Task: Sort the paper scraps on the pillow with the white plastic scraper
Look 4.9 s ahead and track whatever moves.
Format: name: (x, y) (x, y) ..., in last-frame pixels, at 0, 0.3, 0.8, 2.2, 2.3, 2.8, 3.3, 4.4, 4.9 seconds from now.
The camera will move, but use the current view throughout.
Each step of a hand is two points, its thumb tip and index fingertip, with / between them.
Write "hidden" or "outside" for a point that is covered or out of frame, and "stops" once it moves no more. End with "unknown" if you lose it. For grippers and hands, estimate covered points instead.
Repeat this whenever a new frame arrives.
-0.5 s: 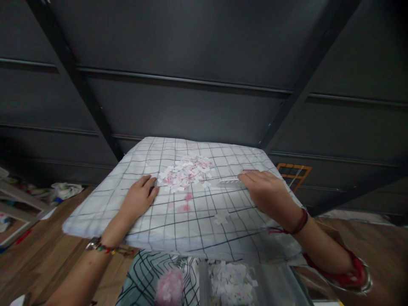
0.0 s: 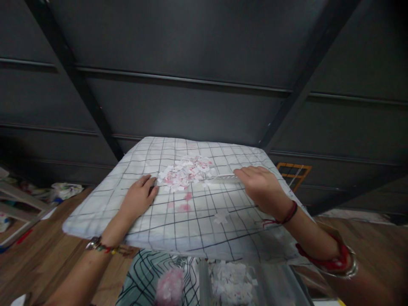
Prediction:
white plastic scraper: (222, 178) (223, 180) (220, 187) (204, 183) (204, 183) (203, 183) (202, 185) (203, 188) (203, 191)
left hand: (157, 186)/(156, 180) (157, 186)/(156, 180) (157, 186)/(157, 180) (157, 186)/(157, 180) (157, 187)/(157, 180) (157, 187)/(156, 180) (157, 187)/(156, 180) (174, 199)/(180, 194) (173, 200)/(181, 197)
right hand: (245, 175)/(237, 177) (247, 179)/(237, 180) (244, 184)/(232, 187) (227, 180)/(218, 186) (227, 179)/(218, 184) (226, 180)/(216, 186) (224, 182)/(214, 188) (228, 182)/(217, 187) (227, 186)/(214, 190)

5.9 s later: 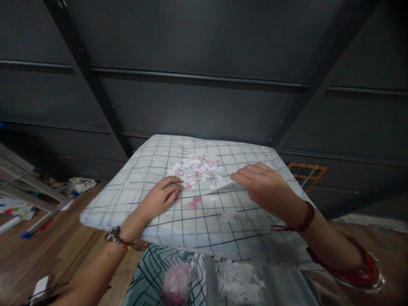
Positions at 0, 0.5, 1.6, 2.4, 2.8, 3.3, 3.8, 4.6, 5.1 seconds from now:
white plastic scraper: (222, 185) (226, 179) (238, 172) (236, 177) (235, 191) (229, 183) (213, 181) (230, 180) (236, 185)
small white paper scrap: hidden hidden hidden (220, 188) (224, 202) hidden hidden hidden hidden
left hand: (177, 190)/(184, 189) (176, 189)/(183, 188) (174, 186)/(179, 182) (167, 181)/(166, 173) stops
right hand: (251, 179)/(237, 186) (251, 173)/(239, 177) (255, 168)/(247, 169) (255, 171)/(248, 175) (260, 182)/(248, 188) (254, 176)/(240, 180) (234, 175)/(228, 183) (251, 173)/(240, 177) (256, 172)/(246, 177)

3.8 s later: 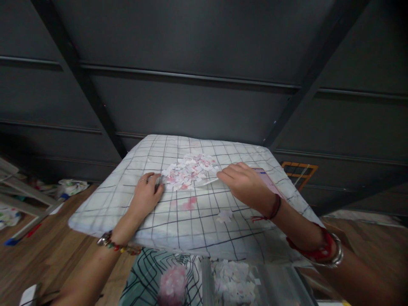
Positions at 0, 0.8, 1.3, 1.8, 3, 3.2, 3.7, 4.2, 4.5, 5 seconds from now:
white plastic scraper: (208, 182) (225, 180) (231, 185) (239, 201) (200, 186) (201, 181) (207, 179) (214, 176) (214, 183) (212, 181)
right hand: (229, 175)/(223, 183) (245, 173)/(235, 177) (251, 172)/(241, 177) (260, 183)/(251, 191) (222, 179)/(213, 186) (221, 176)/(213, 182) (232, 175)/(223, 183) (237, 174)/(226, 180) (242, 181)/(228, 186) (236, 180)/(224, 185)

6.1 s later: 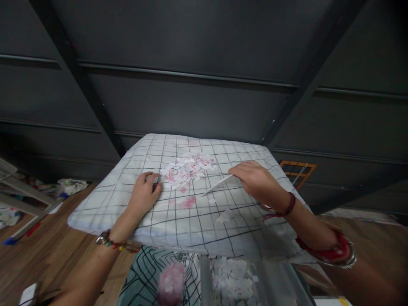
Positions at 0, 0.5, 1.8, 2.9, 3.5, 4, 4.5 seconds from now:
white plastic scraper: (217, 185) (229, 187) (200, 178) (199, 187) (200, 192) (201, 181) (201, 179)
right hand: (243, 174)/(231, 179) (250, 174)/(239, 179) (223, 174)/(214, 180) (222, 181)/(210, 187) (221, 184)/(210, 192) (221, 177)/(212, 181) (222, 175)/(212, 177)

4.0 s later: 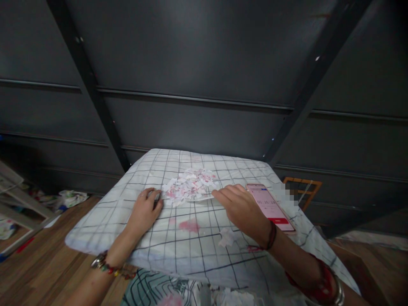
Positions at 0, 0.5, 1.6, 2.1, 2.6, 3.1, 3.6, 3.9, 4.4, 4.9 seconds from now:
white plastic scraper: (203, 199) (203, 197) (215, 202) (211, 199) (214, 197) (211, 197) (218, 201) (231, 202) (232, 203) (220, 195)
small white paper scrap: hidden hidden hidden (198, 198) (198, 198) (199, 200) (210, 208) (214, 219) (219, 228) (219, 228)
right hand: (224, 196)/(214, 199) (225, 194)/(214, 195) (235, 198)/(223, 202) (234, 195)/(221, 197) (241, 197)/(226, 199) (236, 194)/(226, 199) (244, 195)/(231, 201) (258, 195)/(244, 200) (255, 194)/(242, 197) (244, 191)/(232, 195)

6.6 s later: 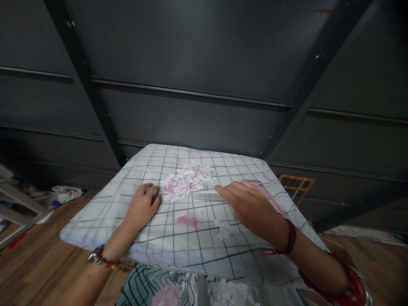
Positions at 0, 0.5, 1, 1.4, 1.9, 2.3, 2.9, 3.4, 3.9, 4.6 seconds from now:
white plastic scraper: (207, 195) (216, 187) (217, 188) (218, 187) (217, 190) (212, 184) (215, 184) (218, 188) (219, 195) (212, 185)
right hand: (232, 194)/(217, 193) (238, 184)/(225, 185) (243, 187)/(228, 188) (241, 188)/(226, 188) (241, 187)/(226, 189) (233, 184)/(222, 185) (237, 183)/(224, 184) (242, 188)/(228, 188) (244, 197)/(230, 198) (235, 184)/(223, 186)

